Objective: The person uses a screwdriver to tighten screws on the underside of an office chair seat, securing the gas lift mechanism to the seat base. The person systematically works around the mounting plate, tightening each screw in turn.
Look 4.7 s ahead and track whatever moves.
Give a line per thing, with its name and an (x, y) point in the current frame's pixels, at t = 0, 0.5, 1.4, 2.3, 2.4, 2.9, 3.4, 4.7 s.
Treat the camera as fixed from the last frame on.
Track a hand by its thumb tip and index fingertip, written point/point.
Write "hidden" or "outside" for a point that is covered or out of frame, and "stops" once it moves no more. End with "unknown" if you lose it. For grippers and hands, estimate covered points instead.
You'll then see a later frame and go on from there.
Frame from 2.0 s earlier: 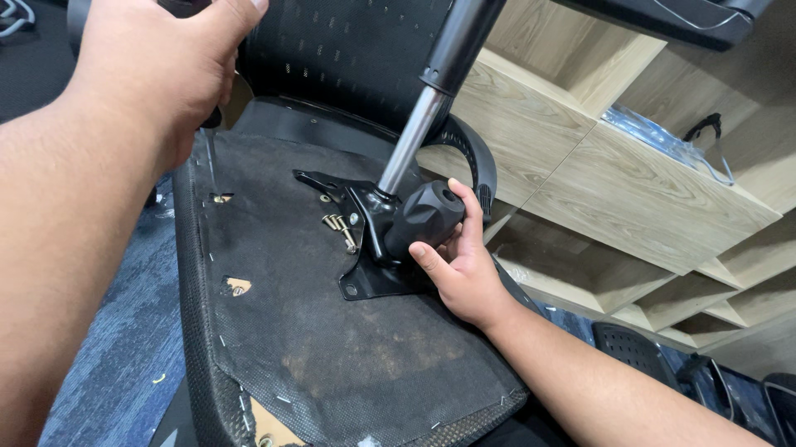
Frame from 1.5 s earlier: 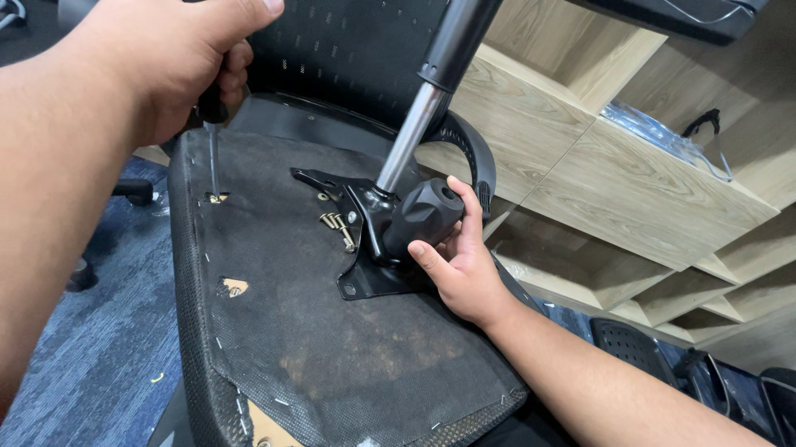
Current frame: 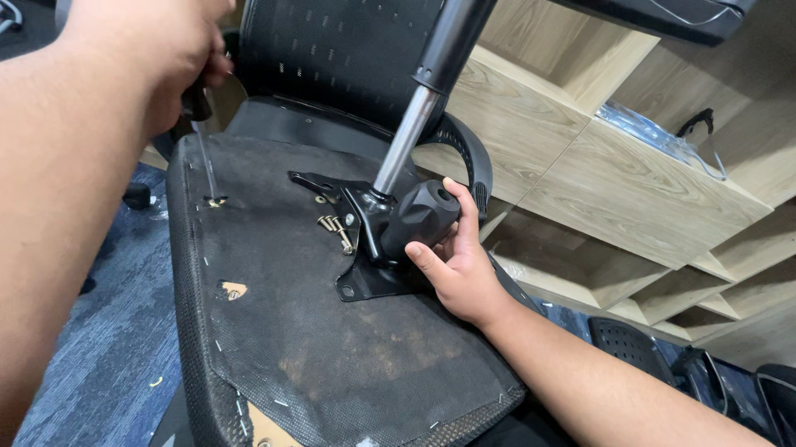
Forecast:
black-handled screwdriver: (195, 109) (203, 110) (226, 116) (204, 110) (205, 111) (214, 113) stops
left hand: (219, 6)/(212, 43) (239, 10)/(206, 20) (258, 49)/(220, 57) (221, 27)/(209, 87) (225, 27)/(210, 86) (251, 38)/(254, 32) (240, 36)/(246, 41) (244, 5)/(245, 49)

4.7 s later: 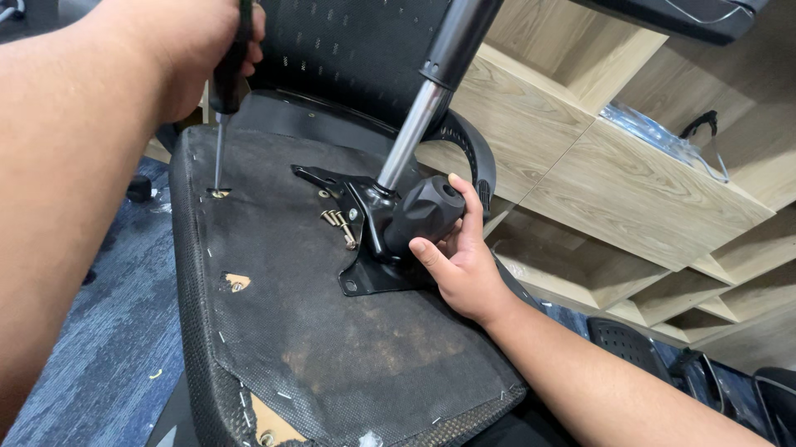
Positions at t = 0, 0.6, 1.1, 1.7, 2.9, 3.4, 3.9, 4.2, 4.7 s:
black-handled screwdriver: (225, 103) (207, 105) (198, 106) (210, 108) (225, 103) (230, 107) (224, 103) stops
left hand: outside/(256, 42) (262, 12)/(241, 63) (251, 18)/(234, 45) (276, 29)/(247, 62) outside/(250, 29) outside/(277, 25) outside/(253, 41) outside/(250, 31) (250, 2)/(248, 36)

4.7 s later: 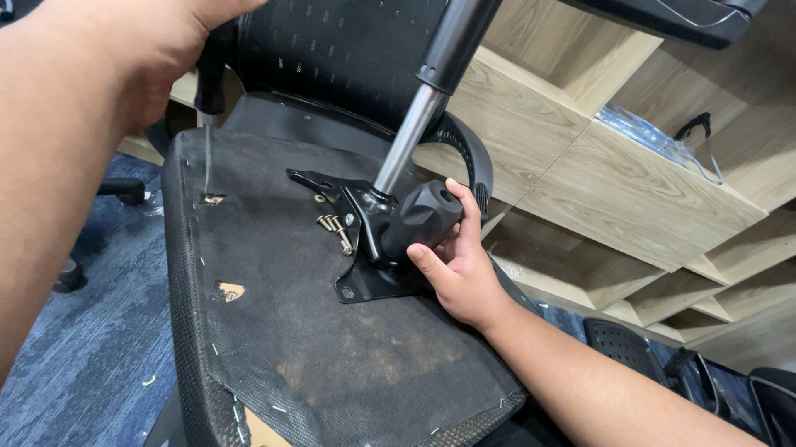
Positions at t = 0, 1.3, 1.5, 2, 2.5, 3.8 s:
black-handled screwdriver: (209, 106) (212, 102) (193, 102) (210, 101) (201, 98) (500, 321)
left hand: (237, 2)/(236, 37) outside/(228, 10) outside/(224, 12) outside/(222, 16) outside/(222, 29) (490, 326)/(563, 273)
right hand: (412, 249)/(449, 182) (412, 249)/(449, 181) (413, 250)/(450, 182) (412, 251)/(450, 182) (412, 250)/(449, 181) (420, 311)/(453, 245)

